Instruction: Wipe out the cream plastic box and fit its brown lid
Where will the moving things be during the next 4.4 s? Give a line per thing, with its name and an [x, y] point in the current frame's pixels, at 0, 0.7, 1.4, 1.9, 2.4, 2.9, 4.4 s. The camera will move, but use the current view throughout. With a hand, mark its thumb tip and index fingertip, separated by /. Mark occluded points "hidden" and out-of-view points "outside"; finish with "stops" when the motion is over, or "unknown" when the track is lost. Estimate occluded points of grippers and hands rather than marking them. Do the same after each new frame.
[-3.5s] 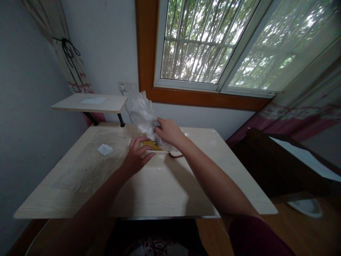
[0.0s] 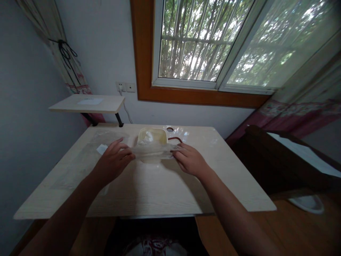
clear plastic bag: [153, 149] [152, 150] [154, 150] [152, 142] [154, 145] [155, 147] [156, 144]
left hand: [130, 158]/[135, 159] [130, 158]/[132, 150] [142, 148]/[141, 148] [135, 133]/[131, 136] [143, 136]/[139, 138] [147, 146]/[147, 144] [142, 153]/[139, 147]
right hand: [176, 157]/[172, 159] [176, 152]/[172, 143] [170, 146]/[167, 145] [171, 139]/[168, 138] [170, 138]/[171, 144] [168, 145]/[168, 148] [172, 149]/[171, 149]

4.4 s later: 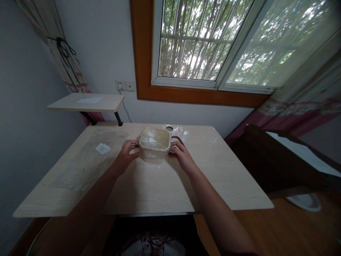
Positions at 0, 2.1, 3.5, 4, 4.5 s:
cream plastic box: [155, 145] [156, 153] [156, 154] stops
clear plastic bag: [155, 143] [158, 151] [158, 152] [157, 153] [157, 155]
left hand: [141, 152]/[138, 145] [162, 156]/[162, 153] [156, 154]/[153, 154] unknown
right hand: [171, 148]/[170, 148] [170, 154]/[168, 149] [156, 169]/[163, 142] stops

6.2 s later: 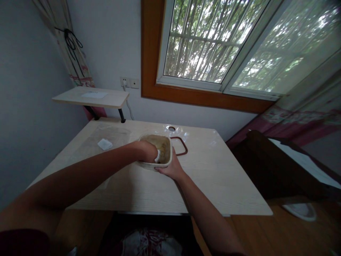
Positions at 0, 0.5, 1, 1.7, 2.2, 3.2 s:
cream plastic box: [157, 154] [158, 150] [159, 147] [157, 145] stops
clear plastic bag: [159, 152] [159, 149] [159, 146] [157, 143] [158, 140] [158, 140]
left hand: [157, 162]/[155, 160] [149, 136]/[145, 131] [143, 146]/[143, 139] [144, 145]/[144, 132] [146, 138]/[145, 129] [147, 160]/[140, 137]

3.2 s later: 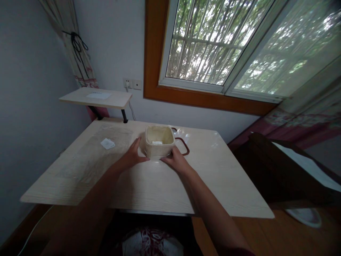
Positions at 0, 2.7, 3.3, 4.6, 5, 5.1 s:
left hand: [148, 159]/[142, 137] [159, 157]/[152, 152] [152, 160]/[150, 155] [153, 160]/[152, 158] [151, 154]/[150, 152] [151, 155]/[151, 151]
right hand: [162, 159]/[165, 141] [168, 152]/[167, 150] [165, 161]/[167, 156] [183, 150]/[181, 147] [176, 157]/[176, 153] [177, 157]/[176, 155]

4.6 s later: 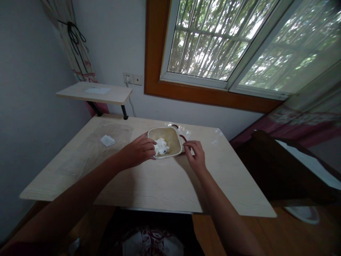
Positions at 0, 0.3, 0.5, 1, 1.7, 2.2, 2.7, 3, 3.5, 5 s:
brown rim lid: [183, 141] [183, 141] [183, 141] [184, 142] [189, 135] [180, 130] [165, 135] [165, 135] [162, 134] [162, 135]
left hand: [154, 158]/[153, 157] [152, 152]/[151, 150] [152, 153]/[152, 148] [153, 149]/[154, 144] [149, 144]/[152, 141] [157, 146]/[156, 127] [153, 147]/[153, 142] [153, 147]/[153, 144] [152, 146]/[152, 144] [149, 135]/[151, 124]
right hand: [185, 148]/[183, 145] [178, 155]/[177, 151] [178, 154]/[178, 152] [183, 152]/[181, 150] [189, 152]/[185, 148] [187, 150]/[184, 146] [180, 146]/[177, 139] [179, 144]/[176, 137] [176, 139]/[174, 132] [174, 137]/[171, 126]

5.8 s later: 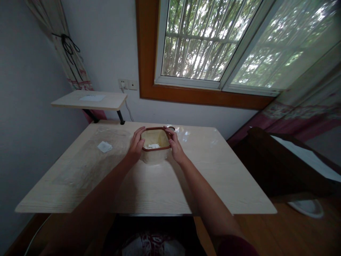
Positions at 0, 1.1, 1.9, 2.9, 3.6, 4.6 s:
cream plastic box: [156, 146] [146, 142] [109, 129] [104, 128] stops
clear plastic bag: [156, 144] [146, 141] [108, 127] [104, 126] stops
brown rim lid: [156, 139] [144, 135] [104, 119] [101, 119] stops
left hand: [143, 139]/[146, 130] [135, 150]/[136, 149] [105, 131]/[103, 128] [119, 146]/[120, 143] [142, 150]/[141, 155] [139, 148]/[139, 153]
right hand: [171, 140]/[166, 131] [179, 147]/[179, 140] [176, 150]/[173, 146] [174, 150]/[171, 148] [174, 152]/[171, 149] [176, 152]/[172, 154]

